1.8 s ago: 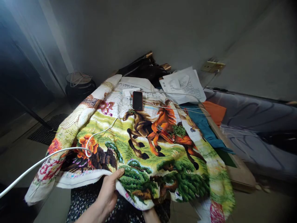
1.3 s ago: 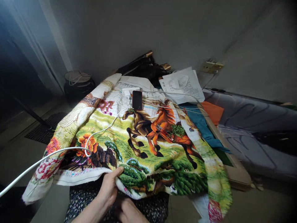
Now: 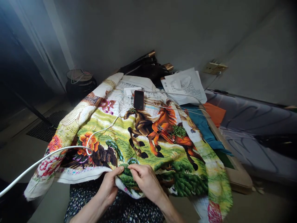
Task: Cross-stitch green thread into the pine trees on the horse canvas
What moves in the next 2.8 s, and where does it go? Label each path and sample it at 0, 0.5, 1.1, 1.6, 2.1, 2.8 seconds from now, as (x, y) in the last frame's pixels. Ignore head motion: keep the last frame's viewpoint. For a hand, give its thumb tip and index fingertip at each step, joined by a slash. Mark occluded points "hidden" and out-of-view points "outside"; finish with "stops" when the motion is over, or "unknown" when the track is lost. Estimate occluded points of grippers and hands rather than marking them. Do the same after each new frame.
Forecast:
needle with green thread: (128, 167) (127, 167) (127, 167) (122, 170) (172, 195) (128, 167)
right hand: (132, 168)/(125, 168) (132, 169)/(125, 169) (130, 166)/(125, 168) (125, 166)/(121, 171) (205, 188)/(186, 206) (132, 169)/(126, 170)

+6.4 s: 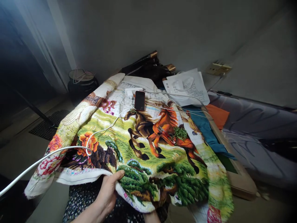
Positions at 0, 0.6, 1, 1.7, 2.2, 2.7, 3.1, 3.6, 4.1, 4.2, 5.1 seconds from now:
needle with green thread: hidden hidden (124, 169) (128, 168) (127, 167) (125, 165) (125, 165) (125, 166) (124, 165) (124, 166) (138, 205)
left hand: (125, 169)/(125, 169) (125, 169)/(125, 168) (124, 170)/(124, 168) (124, 168)/(125, 167) (124, 169)/(125, 167) (125, 170)/(125, 164) (125, 169)/(125, 161) (125, 168)/(125, 159) (126, 168)/(125, 162) (125, 168)/(125, 164) (125, 168)/(126, 168)

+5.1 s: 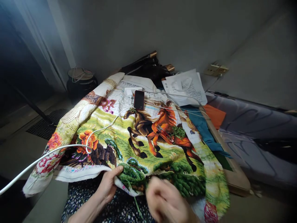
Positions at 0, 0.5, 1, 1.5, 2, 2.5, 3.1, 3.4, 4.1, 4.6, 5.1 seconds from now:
needle with green thread: (137, 201) (127, 171) (126, 171) (122, 171) (122, 171) (123, 170) (124, 170) (125, 165) (145, 174) (127, 169) (125, 168)
right hand: (144, 190)/(141, 197) (131, 167)/(125, 171) (131, 168)/(126, 171) (122, 169)/(123, 175) (124, 171)/(123, 176) (127, 171)/(123, 179) (126, 170)/(123, 177) (127, 166)/(124, 162) (158, 158)/(155, 163) (129, 170)/(124, 171) (127, 168)/(125, 174)

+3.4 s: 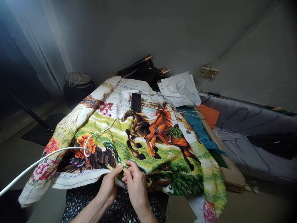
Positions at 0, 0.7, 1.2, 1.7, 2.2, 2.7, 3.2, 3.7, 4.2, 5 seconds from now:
needle with green thread: (124, 168) (144, 176) (127, 172) (125, 171) (123, 173) (123, 172) (123, 172) (126, 165) (151, 169) (126, 169)
right hand: (126, 168)/(124, 165) (156, 159)/(154, 164) (129, 173)/(124, 174) (126, 171)/(125, 177) (125, 173)/(123, 180) (126, 172)/(122, 179) (125, 172)/(124, 177) (129, 161)/(126, 161) (186, 141)/(184, 149) (130, 170)/(123, 171)

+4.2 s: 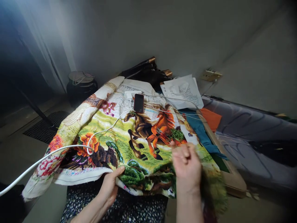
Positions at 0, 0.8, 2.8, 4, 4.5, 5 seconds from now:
needle with green thread: (153, 170) (128, 169) hidden hidden hidden hidden
right hand: (190, 144)/(187, 152) (132, 170)/(125, 170) unknown

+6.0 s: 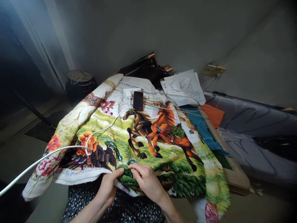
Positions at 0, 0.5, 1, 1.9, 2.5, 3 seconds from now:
needle with green thread: (128, 167) (127, 167) (126, 164) (126, 164) (121, 170) hidden
left hand: (124, 167)/(125, 167) (124, 168)/(125, 167) (125, 168)/(124, 166) (125, 167)/(124, 160) (121, 169)/(120, 172) (124, 167)/(125, 167)
right hand: (133, 169)/(127, 170) (132, 169)/(125, 168) (130, 162)/(128, 166) (128, 160)/(125, 165) (123, 174)/(123, 177) unknown

